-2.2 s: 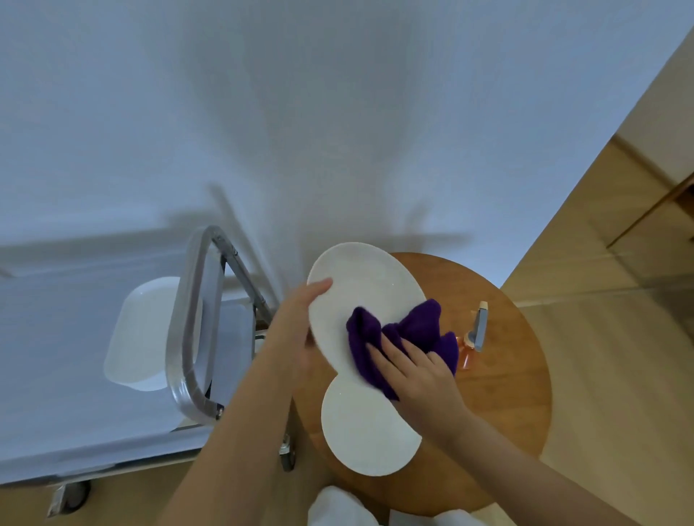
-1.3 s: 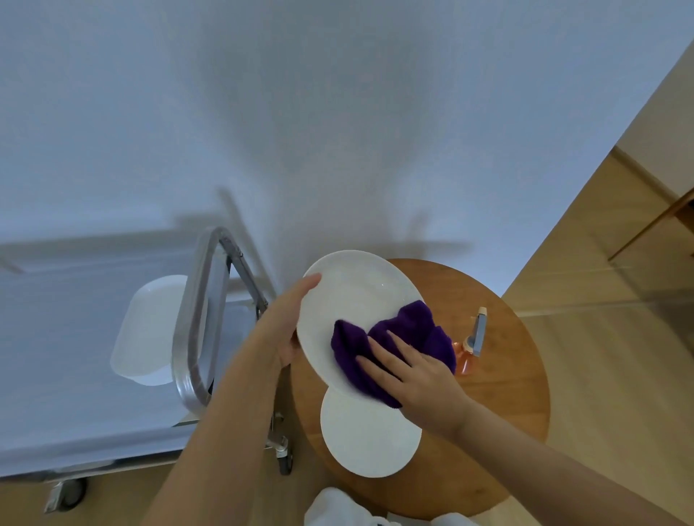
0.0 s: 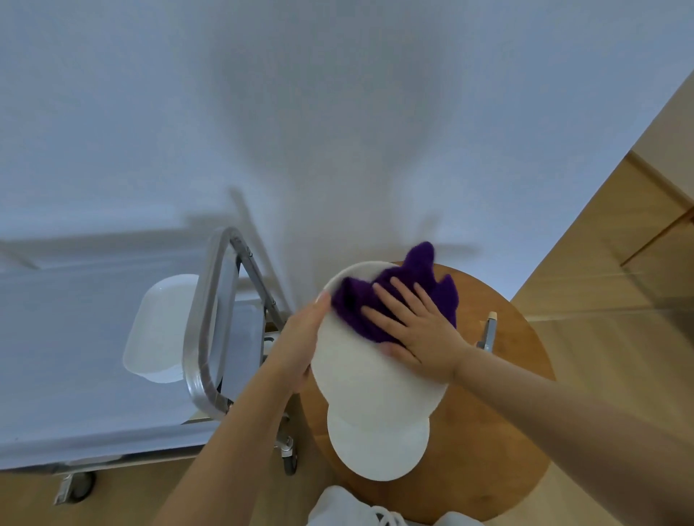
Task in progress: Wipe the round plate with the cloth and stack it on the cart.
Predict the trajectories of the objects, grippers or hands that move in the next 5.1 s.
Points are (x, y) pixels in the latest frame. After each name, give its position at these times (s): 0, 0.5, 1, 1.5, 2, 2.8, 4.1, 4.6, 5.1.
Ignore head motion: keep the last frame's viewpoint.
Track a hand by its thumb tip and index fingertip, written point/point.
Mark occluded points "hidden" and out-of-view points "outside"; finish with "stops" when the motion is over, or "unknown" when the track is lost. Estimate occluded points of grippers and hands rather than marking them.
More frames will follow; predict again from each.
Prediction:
purple cloth: (395, 297) (370, 349) (424, 365) (431, 408) (410, 304) (425, 353) (388, 341) (377, 337) (401, 364)
round white plate: (378, 347) (364, 327) (366, 332) (371, 339) (364, 345) (359, 335) (352, 314) (343, 323) (361, 352)
left hand: (332, 288)/(352, 297) (307, 279)/(323, 298) (327, 309)/(319, 316) (327, 328)/(329, 315) (372, 350)/(366, 319) (359, 349)/(364, 307) (392, 317)/(400, 310) (366, 307)/(365, 305) (393, 364)/(388, 348)
right hand: (379, 336)/(364, 304) (333, 390)/(324, 337) (392, 325)/(389, 307) (430, 313)/(406, 324) (407, 280)/(404, 262) (423, 282)/(407, 285) (392, 294)/(378, 286) (366, 309)/(355, 285) (396, 303)/(383, 314)

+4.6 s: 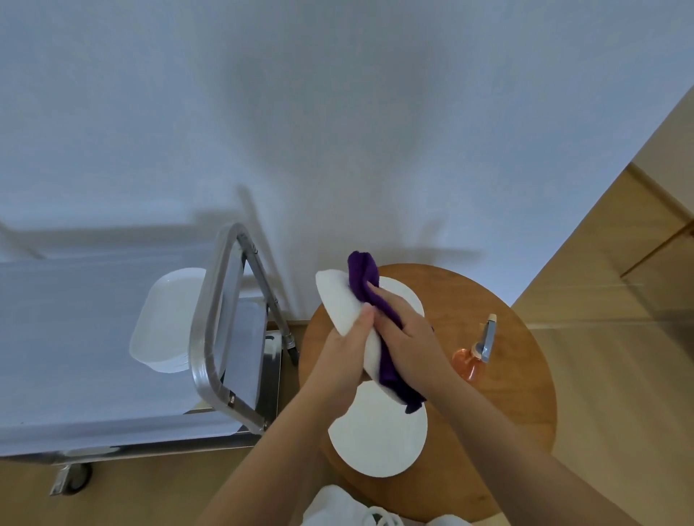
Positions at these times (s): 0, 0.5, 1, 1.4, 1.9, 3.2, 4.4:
purple cloth: (382, 331) (404, 360) (422, 399) (445, 404) (443, 413) (432, 405) (428, 347)
round white plate: (349, 317) (365, 346) (367, 336) (367, 359) (365, 424) (373, 447) (373, 447)
round white plate: (401, 297) (401, 297) (401, 297) (401, 297) (401, 297) (401, 297) (363, 281)
left hand: (373, 302)/(372, 300) (397, 358)/(392, 343) (383, 388)/(354, 305) (308, 354)/(310, 349) (319, 420)/(315, 417) (345, 334)/(346, 359) (336, 342)/(326, 334)
right hand: (372, 304)/(362, 280) (400, 300)/(387, 311) (412, 339)/(408, 334) (417, 353)/(417, 349) (432, 369)/(436, 372) (425, 375)/(427, 373) (439, 315)/(432, 324)

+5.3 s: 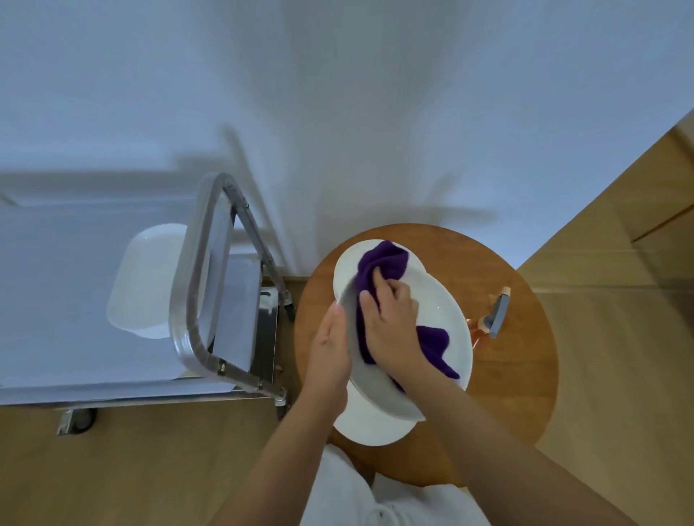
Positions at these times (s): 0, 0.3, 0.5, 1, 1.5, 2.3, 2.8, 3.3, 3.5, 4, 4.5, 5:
purple cloth: (393, 309) (383, 340) (398, 347) (388, 343) (432, 305) (362, 355) (456, 357) (416, 277) (386, 263) (426, 310) (466, 316) (431, 320)
round white plate: (406, 342) (384, 317) (376, 325) (376, 331) (391, 355) (355, 322) (374, 319) (361, 335) (344, 335) (359, 332) (378, 329) (365, 304)
left hand: (341, 303)/(361, 299) (312, 288)/(334, 295) (311, 267)/(331, 277) (325, 292)/(326, 284) (340, 290)/(351, 289) (302, 244)/(331, 260) (332, 316)/(331, 297) (369, 327)/(338, 306) (368, 310)/(343, 300) (354, 322)/(318, 287) (322, 303)/(351, 287) (333, 262)/(349, 258)
right hand: (368, 286)/(374, 265) (334, 347)/(323, 318) (379, 414)/(358, 350) (344, 375)/(336, 330) (392, 307)/(399, 268) (361, 400)/(345, 366) (438, 288)/(424, 282) (414, 256)/(417, 226) (358, 284)/(368, 239) (432, 256)/(436, 232) (432, 269)/(442, 241) (434, 273)/(425, 268)

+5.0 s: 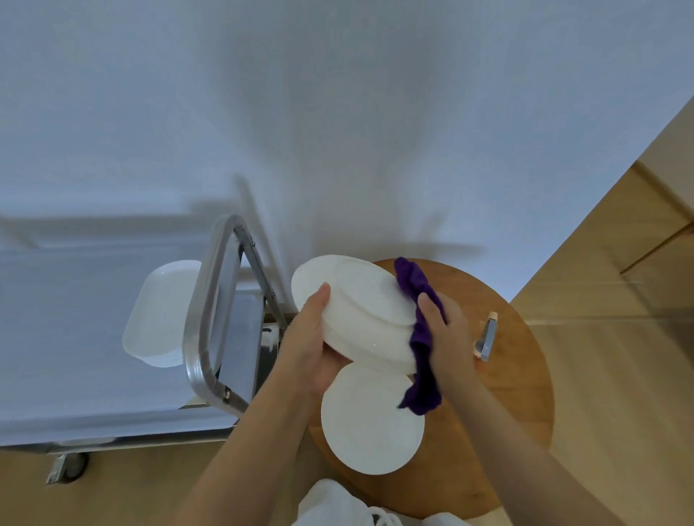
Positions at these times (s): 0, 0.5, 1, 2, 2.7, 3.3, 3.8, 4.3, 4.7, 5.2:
purple cloth: (421, 336) (395, 331) (388, 321) (434, 389) (399, 308) (388, 386) (429, 401) (441, 401) (428, 401) (416, 394)
round white plate: (360, 314) (361, 300) (351, 288) (377, 312) (393, 339) (357, 359) (366, 427) (370, 427) stops
left hand: (334, 284)/(347, 281) (385, 303)/(391, 301) (378, 287)/(385, 283) (309, 283)/(286, 265) (337, 294)/(357, 295) (304, 324)/(322, 332) (321, 391)/(328, 406) (325, 394)/(334, 413) (325, 396)/(313, 400) (351, 333)/(348, 356)
right hand: (420, 294)/(413, 290) (389, 283)/(382, 277) (371, 273)/(364, 261) (431, 329)/(415, 319) (372, 277)/(377, 257) (376, 360)/(370, 376) (431, 370)/(423, 376) (447, 373)/(437, 377) (433, 373)/(426, 373) (420, 370)/(411, 369)

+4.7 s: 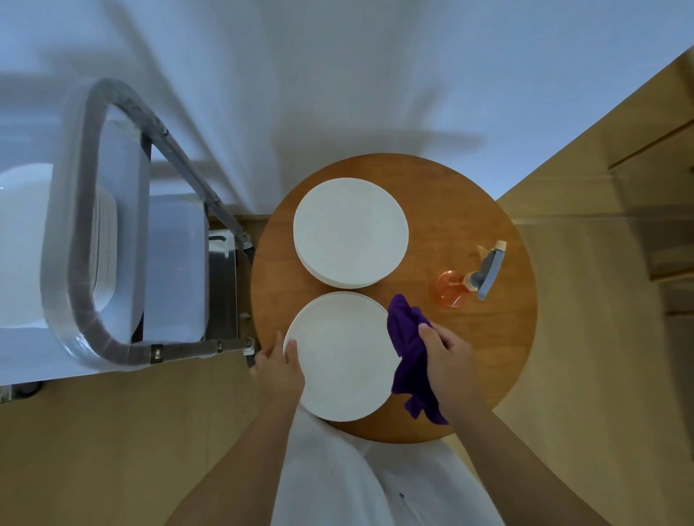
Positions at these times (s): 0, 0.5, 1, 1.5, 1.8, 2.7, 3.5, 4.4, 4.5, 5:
purple cloth: (412, 358) (397, 349) (406, 356) (434, 297) (426, 303) (378, 335) (360, 294) (366, 318) (364, 327) (509, 370)
round white plate: (351, 231) (351, 231) (351, 221) (357, 248) (384, 308) (397, 354) (401, 283) (345, 372) (335, 384) (381, 354)
left hand: (287, 338)/(273, 336) (317, 265)/(313, 290) (312, 244)/(292, 230) (303, 234)/(303, 228) (326, 262)/(335, 254) (295, 222)/(326, 243) (293, 199)/(325, 210) (264, 220)/(279, 229) (262, 229)/(282, 240) (276, 251)/(270, 219)
right hand: (421, 323)/(412, 325) (403, 318)/(394, 318) (411, 323)/(406, 321) (449, 264)/(451, 256) (409, 276)/(448, 254) (363, 401)/(359, 327) (358, 370)/(356, 301) (404, 381)/(380, 335) (402, 393)/(379, 353) (452, 335)/(437, 252)

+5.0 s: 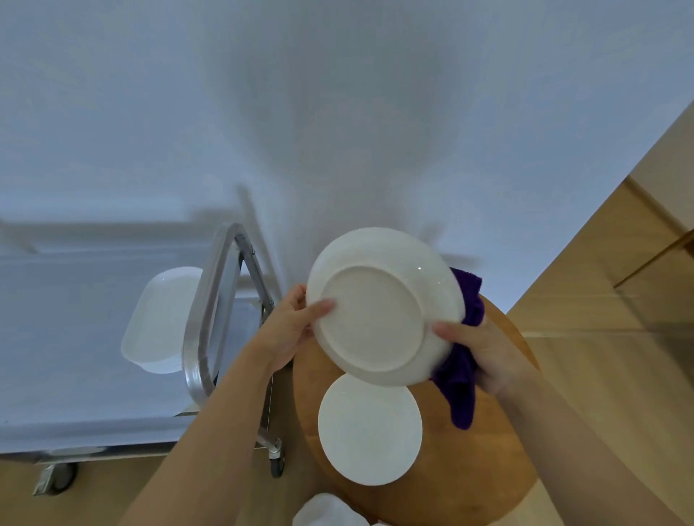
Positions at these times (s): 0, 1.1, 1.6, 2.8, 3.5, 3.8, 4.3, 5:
purple cloth: (462, 352) (388, 307) (407, 309) (417, 323) (412, 328) (431, 324) (421, 368) (445, 394)
round white plate: (385, 306) (341, 362) (365, 350) (363, 304) (388, 287) (406, 304) (394, 296) (384, 329)
left hand: (335, 297)/(329, 288) (372, 342)/(352, 316) (368, 342)/(344, 306) (356, 270)/(369, 274) (415, 294)/(422, 294) (428, 311)/(432, 319) (417, 352)/(434, 306) (322, 295)/(342, 295)
right hand: (427, 329)/(418, 293) (372, 318)/(376, 290) (397, 287)/(402, 272) (416, 295)/(405, 297) (398, 292)/(391, 281) (423, 273)/(404, 285) (473, 264)/(404, 278) (447, 316)/(451, 329)

